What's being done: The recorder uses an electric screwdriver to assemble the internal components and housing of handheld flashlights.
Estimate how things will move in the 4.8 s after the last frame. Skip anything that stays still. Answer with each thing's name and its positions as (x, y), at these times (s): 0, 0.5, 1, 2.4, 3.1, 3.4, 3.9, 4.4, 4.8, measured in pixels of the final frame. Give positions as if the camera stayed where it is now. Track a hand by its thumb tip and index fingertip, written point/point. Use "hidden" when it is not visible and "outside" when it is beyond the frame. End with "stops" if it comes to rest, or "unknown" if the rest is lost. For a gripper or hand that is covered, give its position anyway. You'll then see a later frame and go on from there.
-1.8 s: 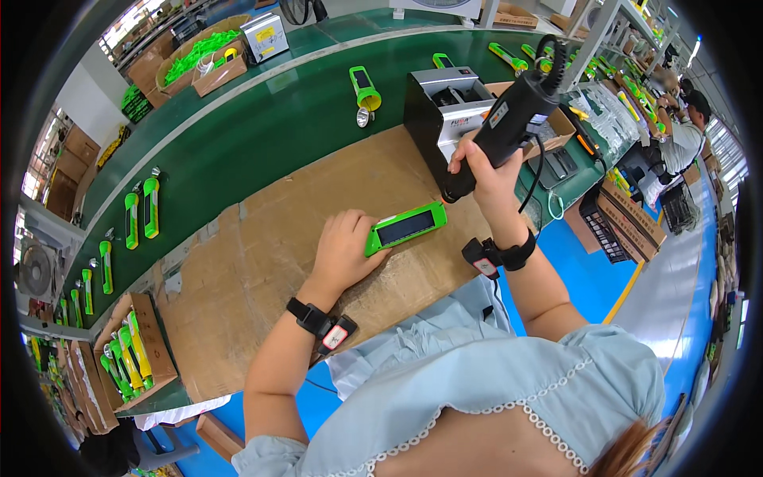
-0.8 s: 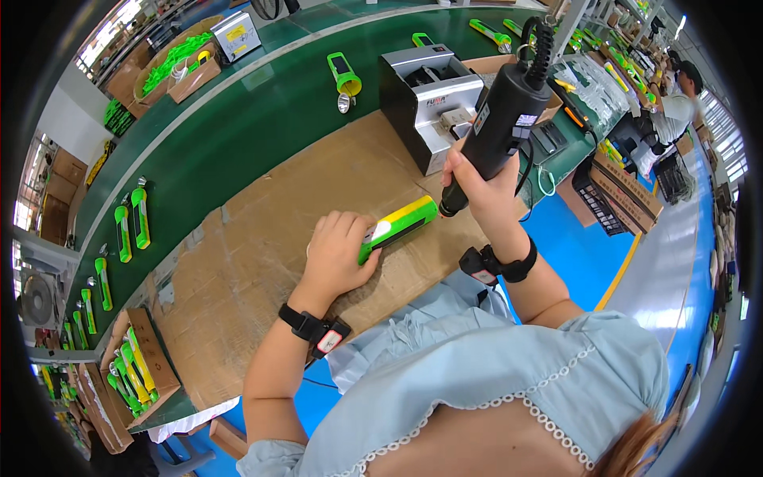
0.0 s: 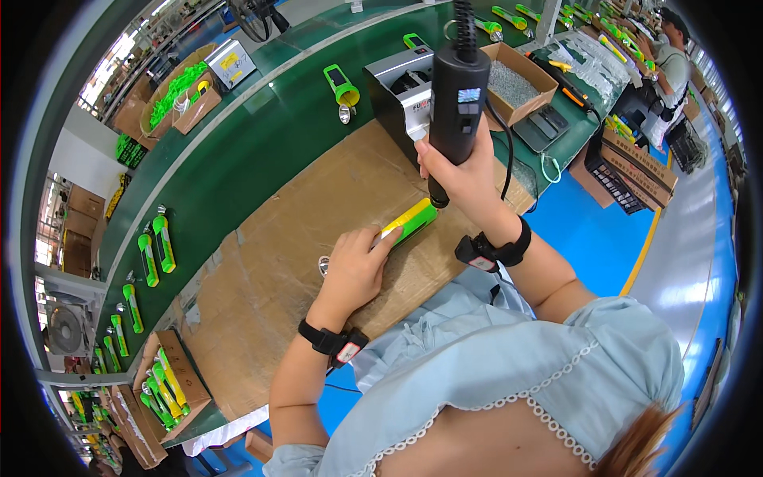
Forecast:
black electric screwdriver: (454, 117) (457, 113) (480, 124) (494, 151) (492, 134) (453, 106) (427, 117) (439, 121) (515, 64)
left hand: (380, 259)/(400, 231) (377, 262)/(390, 230) (433, 272)/(434, 261) (400, 192)/(398, 191) (405, 199)/(404, 191) (401, 201)/(401, 189) (399, 201)/(400, 189) (401, 200)/(401, 188) (408, 205)/(394, 190)
right hand: (417, 147)/(437, 114) (412, 148)/(437, 111) (439, 151)/(461, 110) (458, 179)/(470, 143) (447, 162)/(463, 131) (410, 141)/(430, 93) (392, 152)/(402, 116) (400, 155)/(408, 112) (465, 79)/(481, 40)

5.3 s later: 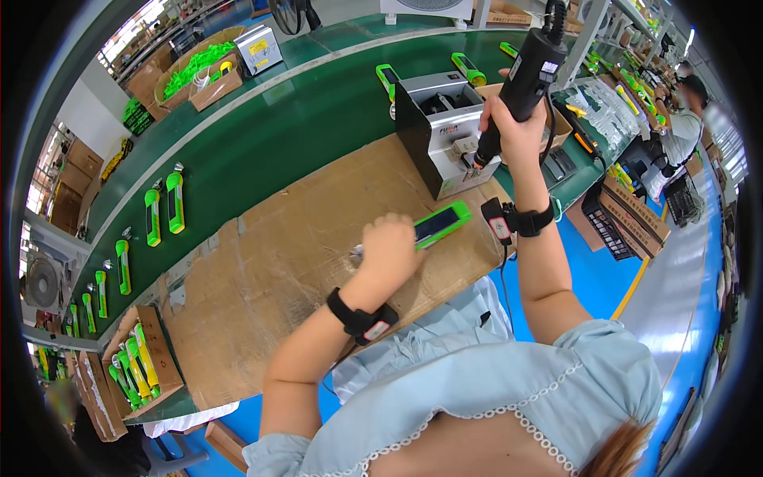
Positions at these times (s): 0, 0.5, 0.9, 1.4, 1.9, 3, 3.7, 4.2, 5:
black electric screwdriver: (521, 93) (517, 174) (509, 173) (505, 168) (496, 180) (523, 94) (501, 151) (475, 139) (464, 142)
green and yellow flashlight: (422, 233) (432, 230) (431, 232) (431, 233) (439, 232) (438, 222) (436, 228) (433, 221) (439, 223)
left hand: (417, 252)/(402, 230) (440, 245)/(417, 225) (440, 247)/(419, 225) (440, 248)/(420, 226) (444, 246)/(426, 222) (429, 243)/(418, 216) (421, 238)/(421, 220) (433, 237)/(418, 213) (434, 241)/(420, 213)
right hand: (491, 99)/(501, 74) (472, 194)/(483, 146) (465, 194)/(474, 147) (458, 190)/(470, 147) (453, 201)/(465, 161) (491, 95)/(504, 72) (457, 166)/(460, 154) (434, 153)/(450, 128) (434, 160)/(441, 130)

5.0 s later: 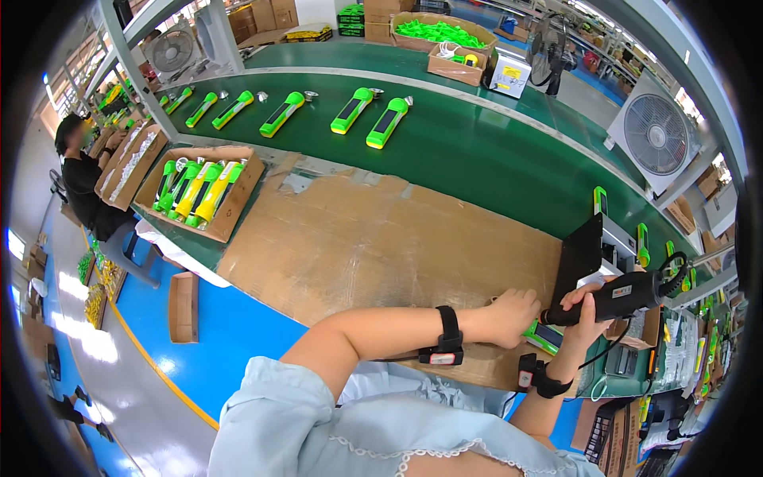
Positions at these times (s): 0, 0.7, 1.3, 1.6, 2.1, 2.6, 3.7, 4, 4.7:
black electric screwdriver: (610, 299) (631, 319) (686, 287) (678, 279) (680, 274) (677, 270) (680, 272) (676, 269) (671, 293)
green and yellow flashlight: (534, 332) (537, 325) (558, 259) (564, 218) (568, 235) (555, 202) (525, 177) stops
green and yellow flashlight: (386, 123) (386, 123) (386, 123) (386, 123) (386, 123) (386, 123) (386, 123) (398, 118) (422, 271)
green and yellow flashlight: (351, 110) (351, 110) (351, 110) (351, 110) (351, 110) (351, 110) (351, 110) (371, 109) (383, 238)
left hand: (519, 340)/(530, 312) (523, 324)/(529, 311) (524, 256)/(555, 231) (514, 215)/(540, 199) (508, 204)/(508, 212) (506, 192)/(528, 199) (420, 143)/(394, 118) (387, 138)/(363, 124) (390, 291)/(369, 265)
right hand: (586, 293)/(604, 277) (613, 305)/(624, 290) (674, 257)/(692, 247) (664, 254)/(683, 240) (665, 250)/(683, 235) (662, 246)/(679, 231) (669, 254)/(678, 242) (669, 252)/(682, 236) (673, 269)/(687, 249)

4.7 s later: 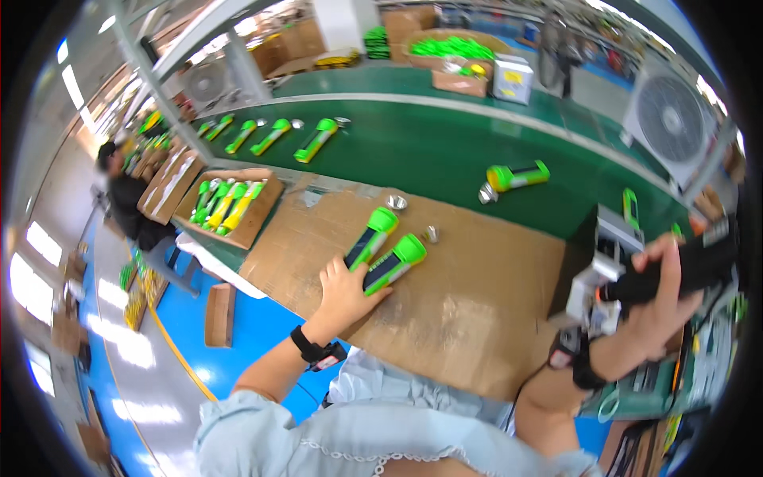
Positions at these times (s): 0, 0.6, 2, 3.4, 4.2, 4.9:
black electric screwdriver: (670, 271) (677, 280) (610, 345) (680, 304) (628, 342) (597, 304)
green and yellow flashlight: (393, 265) (432, 306) (483, 333) (478, 330) stops
left hand: (384, 290)/(365, 267) (423, 306)/(426, 274) (495, 346)/(506, 322) (507, 357)/(517, 335) (508, 358)/(521, 335) (514, 358)/(525, 329)
right hand: (666, 239)/(685, 213) (655, 265)/(670, 264) (578, 329)/(582, 325) (665, 278)/(686, 280) (603, 320)/(632, 297) (565, 300)/(587, 281)

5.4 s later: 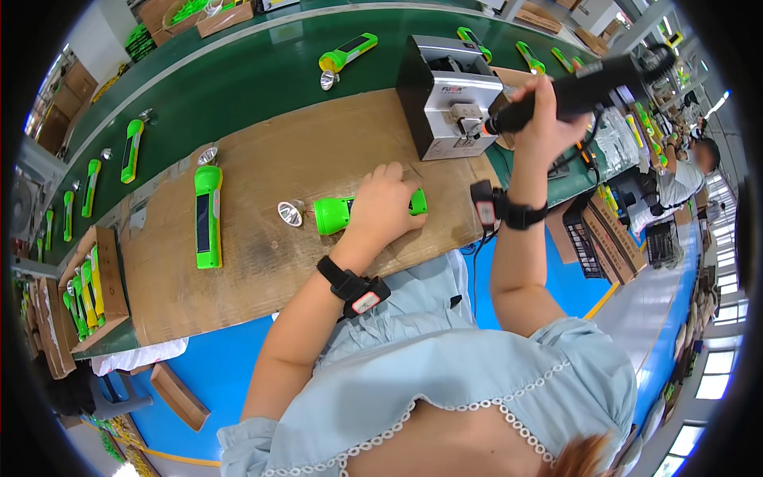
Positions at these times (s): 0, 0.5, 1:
black electric screwdriver: (566, 95) (526, 72) (480, 150)
left hand: (420, 215)/(417, 186) (401, 208)/(391, 171) (382, 231)/(368, 199)
right hand: (540, 76)/(565, 69) (495, 66)/(510, 45) (421, 175)/(433, 108)

